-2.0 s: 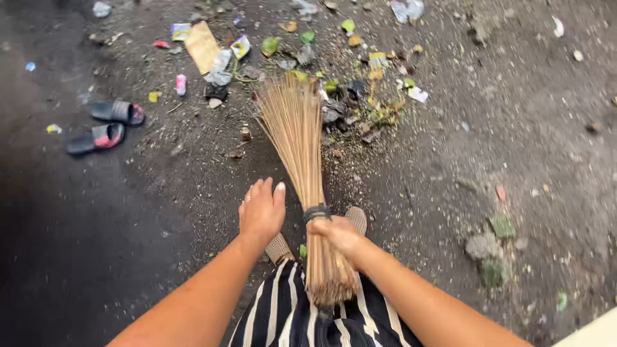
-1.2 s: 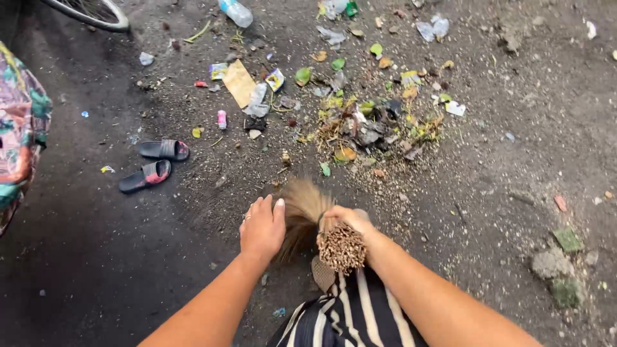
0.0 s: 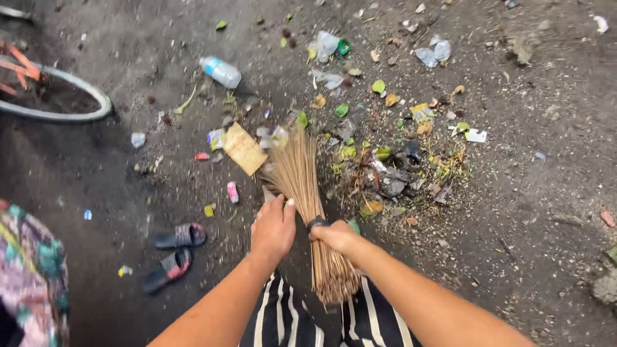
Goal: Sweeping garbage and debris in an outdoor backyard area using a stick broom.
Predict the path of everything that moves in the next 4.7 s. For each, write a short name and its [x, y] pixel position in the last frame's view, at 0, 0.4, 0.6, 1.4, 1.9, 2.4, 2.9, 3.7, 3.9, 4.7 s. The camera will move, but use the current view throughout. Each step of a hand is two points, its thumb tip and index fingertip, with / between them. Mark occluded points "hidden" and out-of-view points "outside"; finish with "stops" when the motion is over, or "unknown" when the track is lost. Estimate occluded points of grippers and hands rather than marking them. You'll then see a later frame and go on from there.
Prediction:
stick broom: [310, 210] [223, 227] [201, 241] [273, 243] outside [276, 307] outside outside outside [304, 94]
left hand: [290, 203]/[279, 195] [239, 176]/[237, 168] [206, 175]/[206, 166] [264, 197]/[269, 183] [287, 243]/[296, 225] [306, 265]/[313, 246] outside/[382, 325] [459, 341]/[452, 314] [437, 294]/[434, 271] [363, 117]/[364, 109]
right hand: [313, 240]/[324, 249] [236, 250]/[233, 264] [207, 251]/[205, 259] [259, 269]/[261, 277] outside outside outside outside outside [307, 169]/[315, 154]

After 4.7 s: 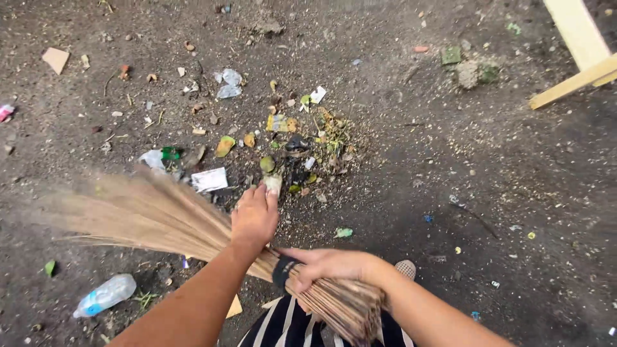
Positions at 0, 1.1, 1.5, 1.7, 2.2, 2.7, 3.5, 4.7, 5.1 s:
stick broom: [217, 243] [281, 215] [326, 259] [281, 256] [389, 165] [346, 104] [311, 125] outside outside
left hand: [272, 192]/[261, 184] [263, 203]/[246, 190] [273, 215]/[254, 205] [262, 221]/[244, 212] [305, 165]/[286, 154] [310, 100]/[289, 97] [249, 146]/[231, 152] outside/[139, 346] outside
right hand: [301, 283]/[283, 258] [311, 259]/[300, 228] [333, 274]/[331, 285] [310, 266]/[305, 280] [383, 182]/[389, 170] [388, 110]/[367, 116] [324, 140]/[329, 133] outside outside

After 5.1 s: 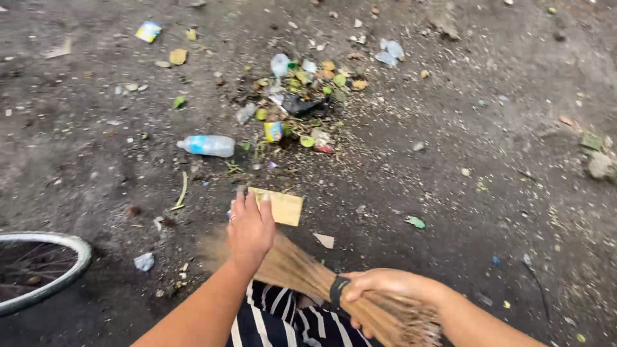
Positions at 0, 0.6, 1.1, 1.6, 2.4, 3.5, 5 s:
stick broom: [313, 280] [161, 319] [114, 244] [110, 331] [109, 172] [111, 233] [214, 147]
left hand: [266, 199]/[250, 191] [140, 235]/[133, 231] [78, 228]/[81, 227] [63, 237]/[64, 242] [60, 156]/[60, 159] [106, 183]/[120, 165] [242, 137]/[245, 124]
right hand: [349, 284]/[332, 279] [188, 319]/[192, 322] [115, 271]/[148, 238] [119, 325]/[129, 340] [103, 183]/[132, 176] [57, 257]/[124, 250] [204, 179]/[229, 163]

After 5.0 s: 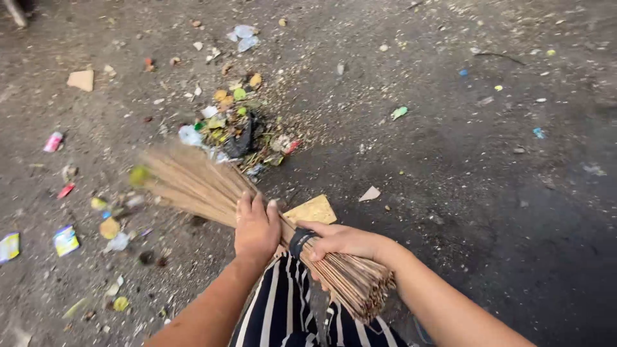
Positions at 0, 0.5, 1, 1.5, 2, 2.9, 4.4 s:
stick broom: [281, 229] [271, 187] [218, 119] [242, 124] outside outside outside
left hand: [274, 203]/[258, 194] [217, 152]/[209, 146] [199, 125]/[193, 119] [209, 91]/[186, 88] [216, 26]/[196, 25] outside outside
right hand: [314, 255]/[298, 227] [279, 203]/[277, 206] [247, 122]/[249, 126] [254, 127]/[261, 141] outside/[299, 3] outside outside

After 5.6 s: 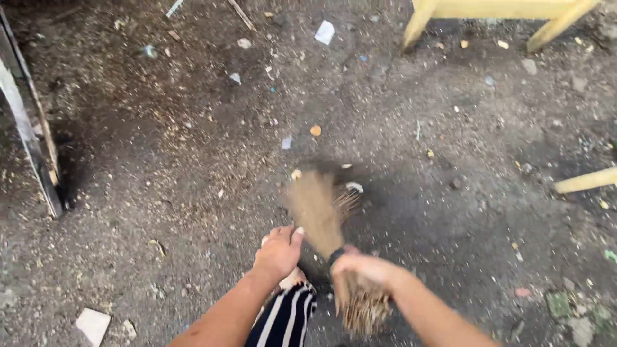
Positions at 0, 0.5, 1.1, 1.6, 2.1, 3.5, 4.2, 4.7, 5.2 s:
stick broom: [333, 246] [334, 150] [334, 94] [406, 8] outside outside outside outside outside
left hand: [300, 232]/[291, 228] [293, 143]/[289, 143] [307, 74]/[298, 87] [341, 23]/[332, 33] outside outside outside outside outside
right hand: [338, 267]/[336, 257] [352, 170]/[343, 161] [373, 80]/[348, 104] [399, 4]/[395, 21] outside outside outside outside outside

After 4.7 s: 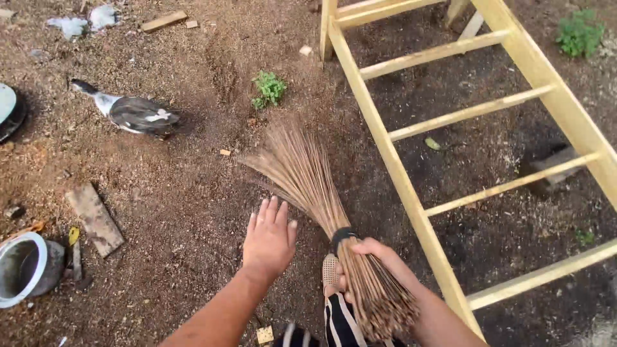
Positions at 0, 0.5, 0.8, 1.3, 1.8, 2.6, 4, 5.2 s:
stick broom: [335, 227] [283, 120] [219, 1] outside outside outside outside outside
left hand: [293, 222]/[282, 201] [259, 109]/[250, 98] [221, 30]/[216, 24] outside outside outside outside outside
right hand: [353, 239]/[342, 248] [287, 100]/[268, 102] outside/[223, 11] outside outside outside outside outside

